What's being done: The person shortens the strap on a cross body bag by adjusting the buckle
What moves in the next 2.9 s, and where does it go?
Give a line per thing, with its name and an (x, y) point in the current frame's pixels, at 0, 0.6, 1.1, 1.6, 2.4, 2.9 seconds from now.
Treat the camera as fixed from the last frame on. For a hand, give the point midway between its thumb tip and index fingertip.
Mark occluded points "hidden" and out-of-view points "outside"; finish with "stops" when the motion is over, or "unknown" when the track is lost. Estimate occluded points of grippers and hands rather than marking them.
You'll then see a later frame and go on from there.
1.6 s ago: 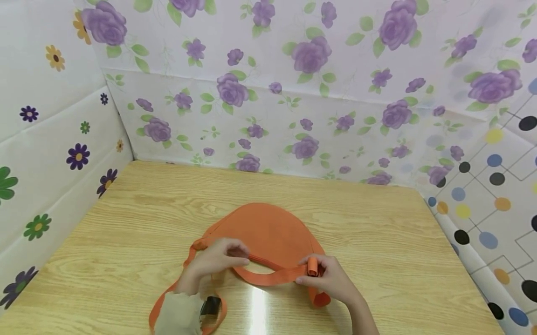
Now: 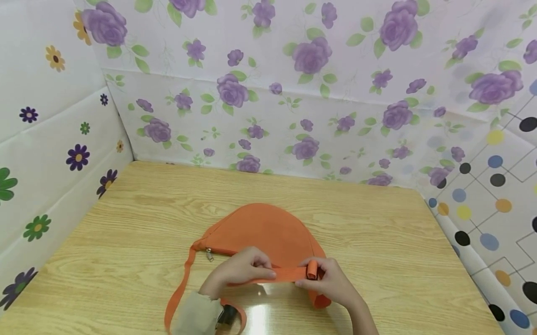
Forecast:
left hand: (269, 275) (254, 271) (243, 269) (233, 270) (220, 273) unknown

